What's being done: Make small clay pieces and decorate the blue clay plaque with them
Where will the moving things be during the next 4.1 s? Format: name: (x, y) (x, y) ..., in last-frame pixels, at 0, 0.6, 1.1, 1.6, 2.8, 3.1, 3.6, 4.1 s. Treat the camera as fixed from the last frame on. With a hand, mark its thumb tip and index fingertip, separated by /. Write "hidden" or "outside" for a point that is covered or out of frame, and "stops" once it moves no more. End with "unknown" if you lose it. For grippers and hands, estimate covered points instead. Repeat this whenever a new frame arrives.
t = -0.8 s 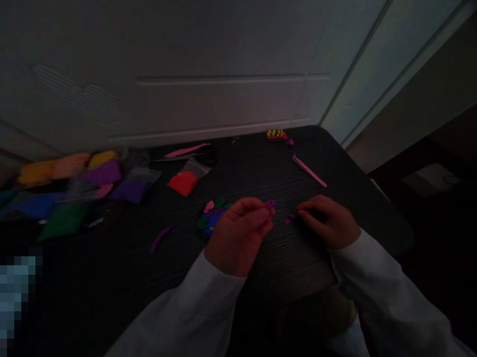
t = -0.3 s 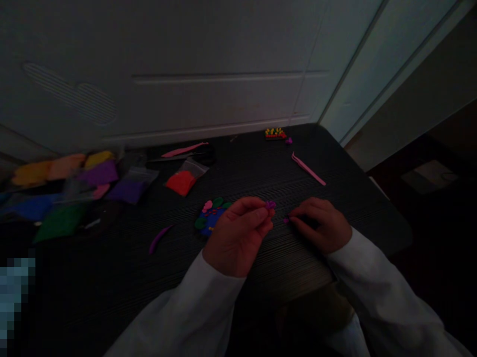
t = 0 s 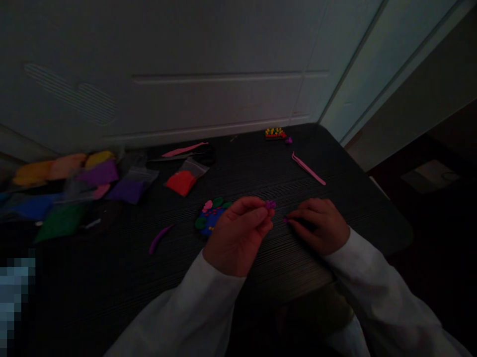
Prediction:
small purple clay rose: (271, 205) (272, 206) (272, 206) (270, 205) (273, 206) (279, 215) (282, 225) (284, 226)
tiny purple clay petal: (286, 220) (285, 220) (285, 220) (286, 221) (299, 214) (295, 220) (286, 232) (286, 234)
left hand: (267, 210)/(263, 204) (267, 211)/(263, 204) (268, 211)/(262, 205) (267, 209)/(261, 203) (268, 211)/(266, 204) (272, 217)/(273, 211) (274, 223)/(278, 222) (275, 224)/(279, 221)
right hand: (292, 223)/(288, 217) (293, 222)/(290, 218) (294, 218)/(288, 209) (294, 218)/(290, 215) (302, 214)/(299, 213) (303, 220)/(300, 221) (294, 233)/(297, 232) (293, 235)/(298, 233)

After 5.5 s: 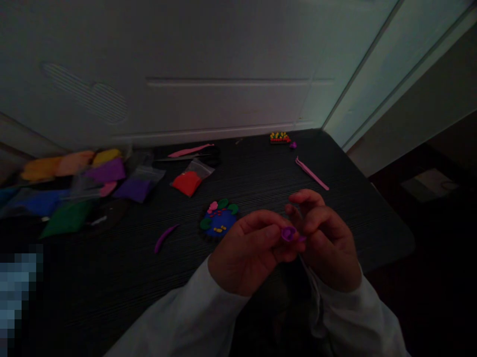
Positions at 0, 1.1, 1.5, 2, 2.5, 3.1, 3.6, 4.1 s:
small purple clay rose: (288, 234) (288, 226) (274, 214) (268, 211) (271, 212) (274, 216) (277, 217) (283, 225)
tiny purple clay petal: (302, 239) (305, 221) (283, 216) (275, 212) hidden hidden hidden hidden
left hand: (283, 229)/(286, 228) (280, 229)/(284, 222) (268, 214)/(269, 210) (262, 213)/(267, 209) (265, 214)/(267, 209) (270, 216)/(268, 212) (271, 218)/(272, 212) (277, 229)/(275, 219)
right hand: (308, 236)/(305, 233) (311, 222)/(308, 224) (291, 216)/(289, 222) (283, 212)/(281, 219) (282, 212)/(280, 219) (285, 228)/(283, 221) (286, 226)/(282, 219) (294, 226)/(293, 226)

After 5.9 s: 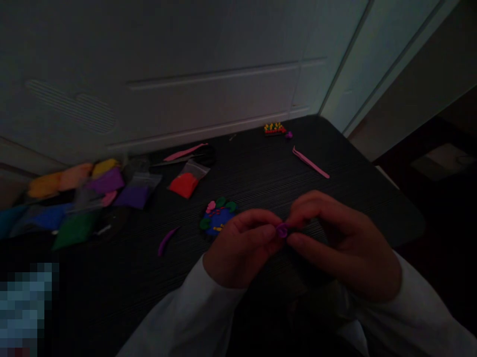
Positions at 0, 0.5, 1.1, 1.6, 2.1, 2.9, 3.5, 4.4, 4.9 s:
small purple clay rose: (282, 230) (283, 227) (282, 223) (274, 194) (269, 196) (270, 199) stops
left hand: (276, 230)/(277, 221) (282, 230)/(278, 220) (281, 227)/(275, 216) (272, 201)/(269, 191) (269, 205)/(265, 192) (271, 207)/(266, 198) (270, 207)/(269, 199) (269, 211)/(266, 202) (270, 209)/(265, 202)
right hand: (292, 241)/(289, 232) (291, 234)/(290, 229) (289, 225)/(285, 224) (280, 197)/(277, 197) (276, 199)/(274, 200) (278, 208)/(275, 204) stops

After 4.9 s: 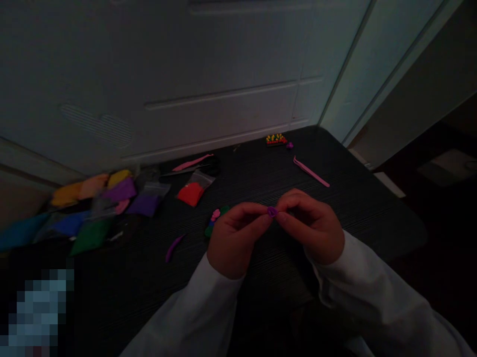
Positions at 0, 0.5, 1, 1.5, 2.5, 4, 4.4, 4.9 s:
small purple clay rose: (272, 212) (266, 209) (265, 213) (263, 213) (273, 214) (262, 206) stops
tiny purple clay petal: (296, 212) (296, 212) (296, 212) (296, 212) (297, 218) (279, 192) (270, 190) (272, 196)
left hand: (271, 218)/(267, 211) (266, 216)/(261, 209) (265, 221)/(263, 209) (267, 226)/(263, 213) (272, 221)/(268, 213) (259, 212)/(257, 207) (260, 211)/(257, 205) (259, 209)/(256, 203)
right hand: (279, 217)/(275, 216) (285, 218)/(284, 214) (297, 197)/(296, 195) (303, 196)/(299, 193) (299, 219)/(295, 215) (284, 199)/(284, 195) (280, 198)/(277, 193) (280, 200)/(274, 195)

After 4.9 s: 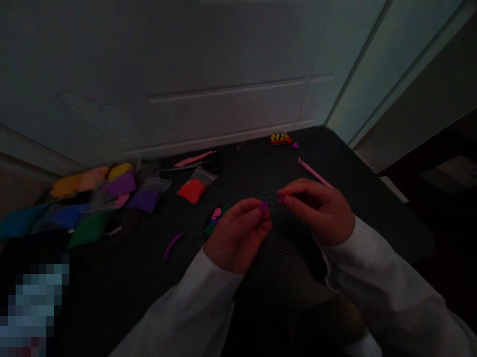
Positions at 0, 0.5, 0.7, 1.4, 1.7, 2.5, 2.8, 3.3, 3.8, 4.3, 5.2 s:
small purple clay rose: (264, 206) (265, 208) (266, 209) (274, 214) (279, 217) (284, 218) (287, 222) (279, 222) (280, 225) (286, 227) (287, 230)
tiny purple clay petal: (280, 199) (283, 202) (279, 197) (287, 205) (282, 208) (281, 207) (280, 209) (286, 205) (289, 212) (285, 219) (287, 214)
left hand: (262, 210)/(260, 204) (263, 212)/(261, 204) (263, 212)/(261, 205) (270, 217)/(266, 208) (276, 222)/(268, 209) (278, 225)/(277, 217) (282, 228)/(281, 219) (275, 224)/(272, 215) (276, 225)/(273, 217) (282, 230)/(277, 214) (282, 231)/(279, 219)
right hand: (285, 201)/(279, 196) (286, 203)/(287, 197) (293, 199)/(298, 194) (290, 199)/(289, 196) (285, 206)/(284, 195) (286, 209)/(284, 203) (285, 211)/(286, 202) (290, 205)/(292, 197) (293, 209)/(295, 200) (289, 218)/(292, 204) (293, 212)/(288, 207)

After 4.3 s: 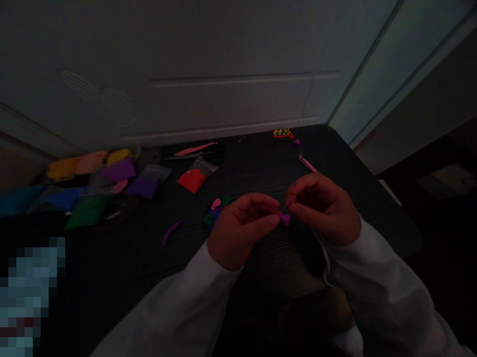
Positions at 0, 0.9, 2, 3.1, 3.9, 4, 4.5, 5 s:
small purple clay rose: (285, 218) (286, 221) (285, 222) (285, 219) (286, 221) (285, 220) (281, 215) (277, 209)
tiny purple clay petal: (287, 207) (289, 202) (296, 193) (290, 201) (284, 211) (283, 209) (283, 208) hidden
left hand: (281, 221)/(277, 205) (281, 222)/(279, 211) (283, 222)/(280, 212) (281, 220)/(278, 211) (281, 223)/(276, 209) (281, 222)/(277, 208) (277, 215)/(275, 205) (272, 210)/(272, 202)
right hand: (288, 210)/(292, 196) (293, 204)/(288, 199) (300, 193)/(300, 184) (290, 204)/(293, 195) (288, 214)/(286, 209) (288, 214)/(286, 209) (290, 213)/(285, 209) (287, 214)/(281, 206)

